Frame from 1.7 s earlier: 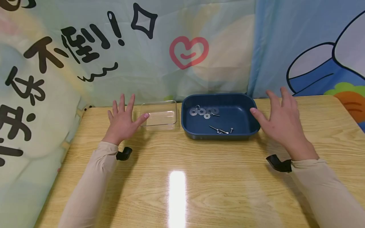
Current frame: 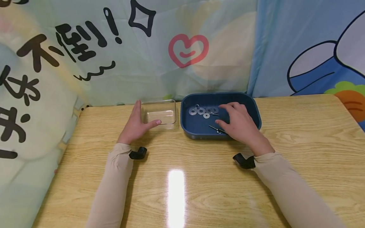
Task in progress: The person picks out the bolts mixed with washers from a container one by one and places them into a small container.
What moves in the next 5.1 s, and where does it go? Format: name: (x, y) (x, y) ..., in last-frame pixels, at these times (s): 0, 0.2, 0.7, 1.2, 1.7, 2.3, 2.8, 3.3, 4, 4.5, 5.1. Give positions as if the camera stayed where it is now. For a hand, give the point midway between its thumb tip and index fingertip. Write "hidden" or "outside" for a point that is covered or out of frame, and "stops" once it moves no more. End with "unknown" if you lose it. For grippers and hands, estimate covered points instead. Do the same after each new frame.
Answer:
long silver bolt: (213, 127) (213, 127) (213, 127) (213, 127) (213, 127) (213, 126) (213, 123) (211, 118) (206, 115) (197, 114) (188, 113)
right hand: (228, 114) (227, 116) (222, 122) (221, 126) (222, 126) (224, 126) (224, 123) (223, 119) (218, 116) (210, 116) (200, 115)

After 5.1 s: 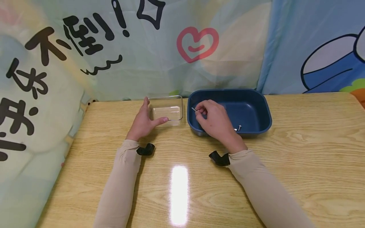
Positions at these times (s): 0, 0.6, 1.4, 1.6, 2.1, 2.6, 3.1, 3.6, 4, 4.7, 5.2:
long silver bolt: (195, 110) (186, 110) (176, 110) (175, 110) (172, 112) (172, 113) (158, 113) stops
right hand: (207, 112) (199, 111) (191, 112) (190, 112) (188, 113) (189, 114) (189, 114) (194, 110) (200, 110) (215, 111) (219, 112)

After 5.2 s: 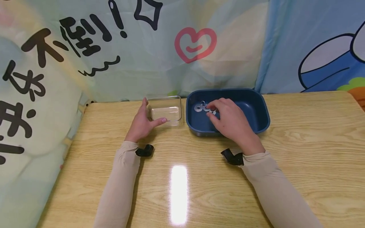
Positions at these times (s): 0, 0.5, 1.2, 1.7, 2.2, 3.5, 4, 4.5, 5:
thick silver bolt: (230, 128) (230, 128) (230, 128) (230, 128) (230, 128) (229, 124) (229, 123) (228, 119) (227, 114)
right hand: (218, 112) (224, 112) (231, 119) (235, 125) (237, 124) (238, 123) (239, 121) (238, 118) (237, 114)

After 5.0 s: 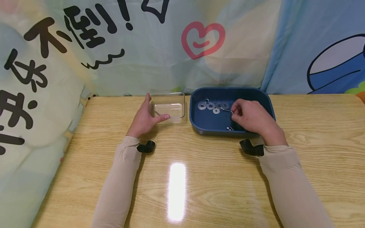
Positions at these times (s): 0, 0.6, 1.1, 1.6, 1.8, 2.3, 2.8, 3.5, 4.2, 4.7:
thick silver bolt: (233, 113) (231, 110) (228, 108) (221, 108) (219, 109) (212, 108) (201, 108) (187, 108) (178, 109) (175, 111)
right hand: (241, 114) (239, 111) (236, 110) (230, 109) (227, 109) (221, 109) (211, 109) (197, 109) (188, 110) (185, 112)

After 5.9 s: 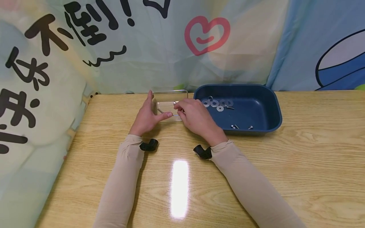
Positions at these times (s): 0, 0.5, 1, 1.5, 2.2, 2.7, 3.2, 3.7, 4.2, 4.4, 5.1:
right hand: (188, 110) (192, 108) (197, 105) (201, 105) (211, 104) (218, 105) (225, 104) (231, 105) (235, 107) (236, 108) (237, 110)

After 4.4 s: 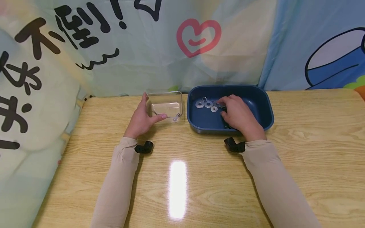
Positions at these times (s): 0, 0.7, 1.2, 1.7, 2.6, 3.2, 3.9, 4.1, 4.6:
thin silver bolt: (222, 108) (222, 108) (223, 109) (222, 111) (221, 108) (220, 106) (216, 105) (215, 103) (212, 103)
right hand: (229, 108) (231, 110) (231, 111) (231, 112) (231, 108) (230, 105) (228, 104) (227, 103) (224, 102)

